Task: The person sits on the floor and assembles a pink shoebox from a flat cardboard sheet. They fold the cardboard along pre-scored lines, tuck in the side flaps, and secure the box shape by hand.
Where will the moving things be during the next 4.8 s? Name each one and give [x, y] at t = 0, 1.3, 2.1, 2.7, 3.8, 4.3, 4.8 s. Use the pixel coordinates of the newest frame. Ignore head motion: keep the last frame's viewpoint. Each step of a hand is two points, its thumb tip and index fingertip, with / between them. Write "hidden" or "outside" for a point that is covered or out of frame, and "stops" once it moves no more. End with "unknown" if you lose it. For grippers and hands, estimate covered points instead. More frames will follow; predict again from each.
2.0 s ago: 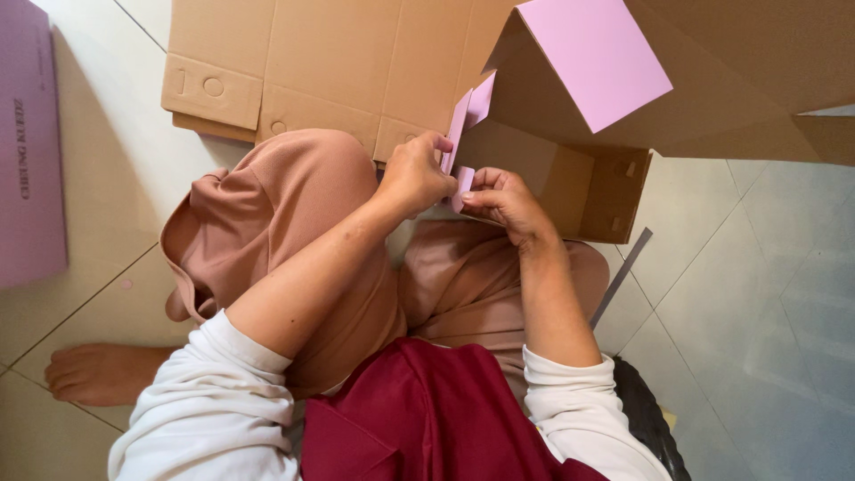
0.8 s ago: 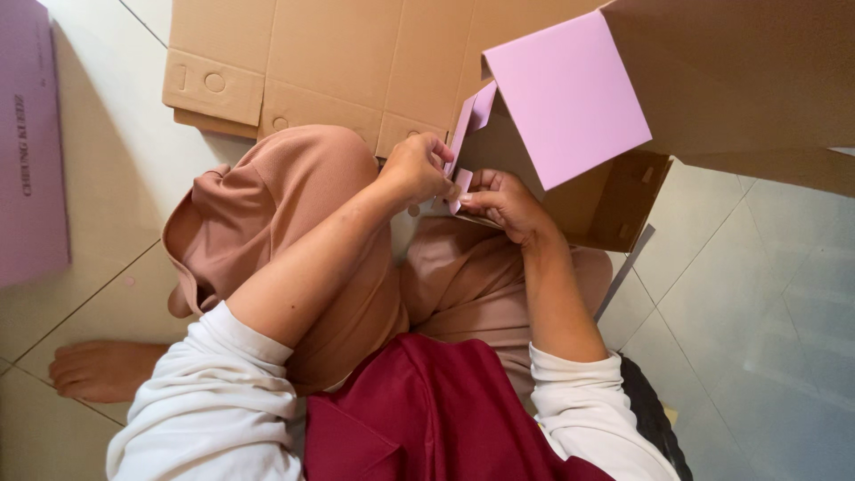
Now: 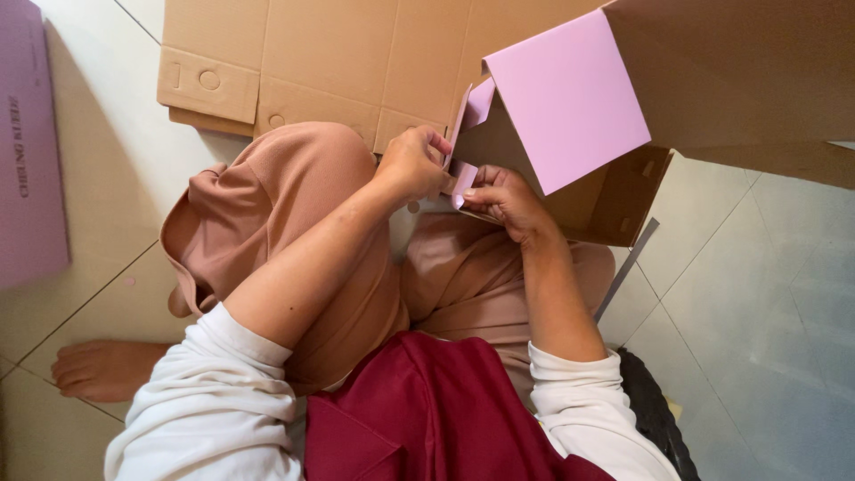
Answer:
pink cardboard shoebox: [581, 131] [576, 123] [583, 125] [572, 117] [568, 111] [570, 118] [565, 113]
left hand: [450, 184]/[443, 154] [450, 186]/[443, 159] [442, 187]/[431, 160] [446, 186]/[433, 151] [445, 168]/[439, 153] [438, 170]/[437, 151] [436, 178]/[435, 154]
right hand: [470, 192]/[464, 185] [470, 194]/[464, 184] [475, 171]/[476, 159] [463, 193]/[460, 184] [465, 168]/[470, 170] [466, 172]/[455, 169] [458, 177]/[452, 177]

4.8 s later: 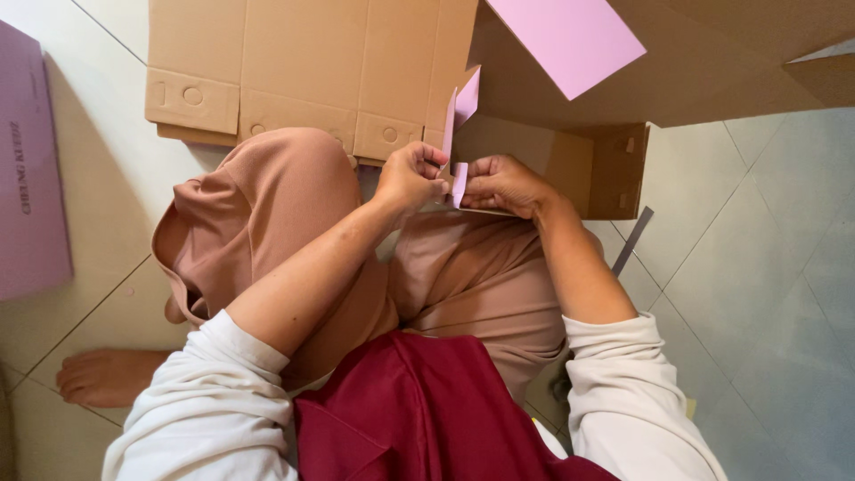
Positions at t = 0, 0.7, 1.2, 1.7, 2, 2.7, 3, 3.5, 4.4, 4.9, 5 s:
pink cardboard shoebox: [565, 115] [572, 116] [570, 114] [568, 118] [569, 119] [573, 120] [575, 125] [579, 131] [602, 77] [581, 82] [586, 76]
left hand: [443, 185]/[442, 162] [441, 176]/[439, 159] [449, 175]/[435, 168] [443, 172]/[434, 171] [448, 172]/[437, 169] [439, 175]/[431, 161] [437, 172]/[429, 166] [436, 180]/[427, 173] [446, 123]/[438, 111] [468, 145]/[446, 137] [471, 122]/[446, 118]
right hand: [465, 183]/[459, 184] [458, 167]/[450, 176] [453, 159]/[442, 163] [454, 160]/[444, 164] [457, 162]/[454, 165] [448, 169]/[447, 176] [449, 173]/[447, 177] [448, 181]/[442, 180] [477, 138]/[470, 128] [477, 64]/[471, 75] [475, 68]/[470, 76]

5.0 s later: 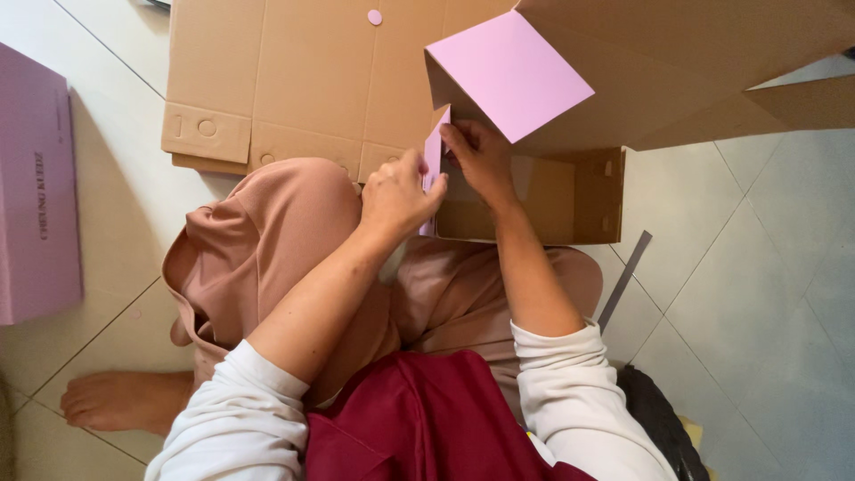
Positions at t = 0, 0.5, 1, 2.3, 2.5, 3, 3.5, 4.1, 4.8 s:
pink cardboard shoebox: [544, 140] [532, 157] [537, 153] [549, 208] [543, 197] [546, 177] [550, 199] [529, 220] [523, 219]
left hand: [442, 179]/[421, 174] [428, 160]/[420, 165] [426, 158]/[424, 165] [476, 213]/[503, 153] [491, 200]/[504, 145] [491, 183]/[491, 141] [521, 244]/[521, 188] [486, 329]/[489, 303] [455, 339]/[465, 317]
right hand: [448, 131]/[445, 135] [448, 157]/[453, 160] [449, 157]/[455, 161] [493, 182]/[488, 165] [474, 199]/[473, 184] [469, 223]/[458, 207] [533, 255]/[515, 244] [518, 270]/[510, 242] [495, 277]/[483, 253]

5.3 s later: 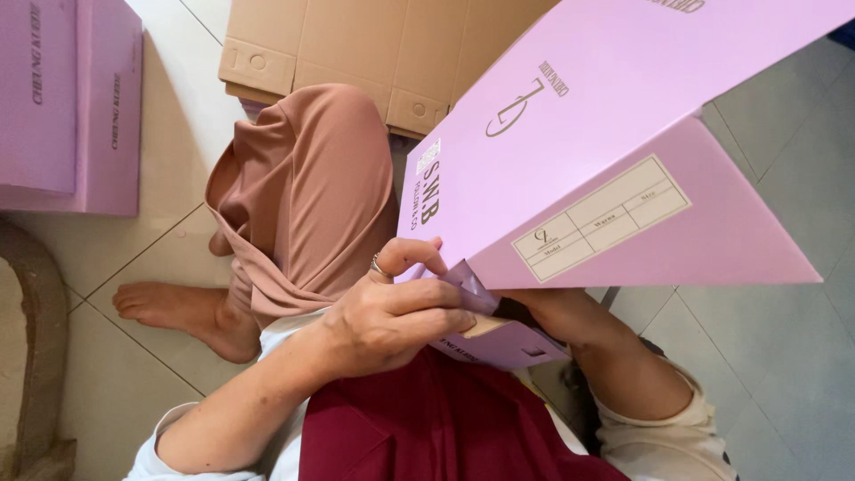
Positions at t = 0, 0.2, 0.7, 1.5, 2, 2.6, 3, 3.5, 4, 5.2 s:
pink cardboard shoebox: [528, 214] [524, 215] [484, 174] [488, 165] [494, 179] [493, 178] [489, 179] [498, 165] [481, 94] [501, 31]
left hand: [445, 318]/[465, 317] [447, 314]/[460, 308] [449, 251]/[447, 241] [481, 228]/[480, 191] [463, 259]/[463, 245] [467, 256]/[465, 251] [455, 280]/[450, 262] [480, 231]/[471, 230] [498, 136]/[416, 33] [494, 118]/[440, 18]
right hand: [490, 264]/[477, 233] [491, 264]/[477, 239] [483, 259]/[484, 233] [469, 265]/[478, 256] [463, 279]/[470, 271] [462, 281]/[471, 276] [471, 282]/[473, 259] [498, 248]/[503, 235] [503, 181]/[492, 175] [537, 118]/[542, 86]

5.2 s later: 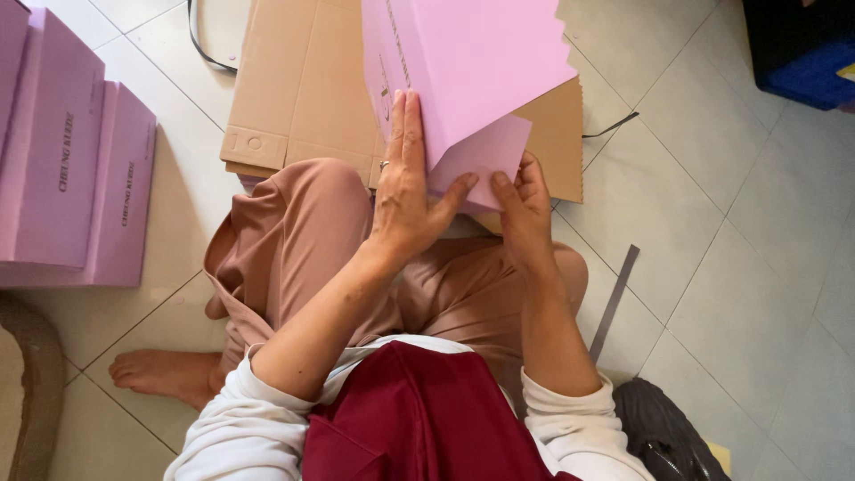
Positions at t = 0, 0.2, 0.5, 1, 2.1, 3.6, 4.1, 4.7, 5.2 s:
pink cardboard shoebox: [461, 107] [459, 109] [464, 109] [451, 120] [462, 119] [440, 221] [453, 203] [451, 200] [461, 232]
left hand: [462, 177]/[405, 101] [430, 166]/[429, 94] [418, 178]/[461, 110] [453, 194]/[449, 128] [421, 193]/[400, 125] [440, 254]/[437, 243] [441, 242]/[426, 219] [466, 247]/[457, 255] [512, 316]/[496, 307]
right hand: [502, 174]/[504, 147] [484, 161]/[482, 142] [542, 149]/[535, 119] [525, 127]/[528, 114] [465, 170]/[485, 137] [462, 175]/[461, 151] [499, 282]/[497, 249] [510, 285]/[511, 256] [529, 326]/[538, 317]

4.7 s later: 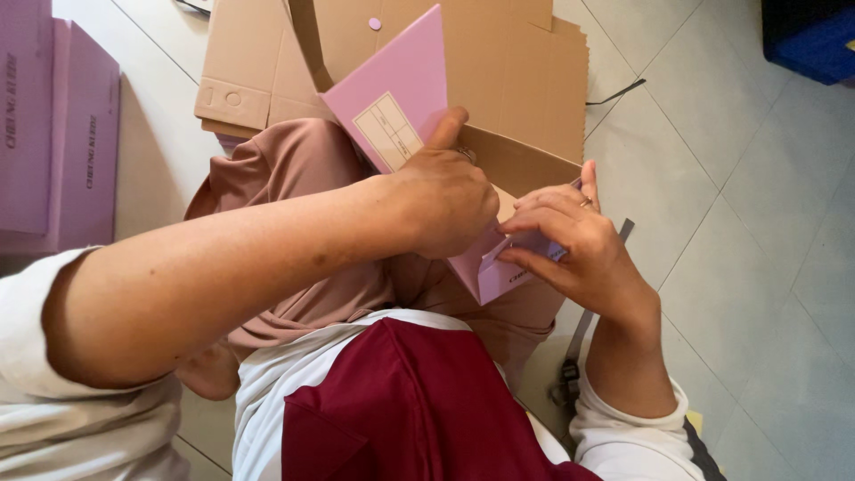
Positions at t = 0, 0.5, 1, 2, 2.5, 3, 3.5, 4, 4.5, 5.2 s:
pink cardboard shoebox: [448, 167] [458, 202] [460, 202] [462, 196] [457, 198] [458, 195] [457, 199] [457, 197] [459, 197] [459, 208]
left hand: [462, 218]/[452, 226] [508, 289]/[492, 280] [506, 293]/[492, 281] [500, 264]/[494, 260] [499, 275]/[490, 264] [521, 274]/[490, 256] [493, 285]/[485, 269] [495, 274]/[479, 269] [489, 286]/[483, 271] [482, 301]/[471, 280]
right hand: [507, 258]/[510, 228] [525, 300]/[536, 291] [524, 295]/[548, 303] [522, 278]/[541, 292] [517, 292]/[530, 293] [534, 287]/[532, 282] [532, 291]/[522, 287] [530, 293]/[517, 287] [537, 284]/[509, 285] [526, 296]/[527, 283]

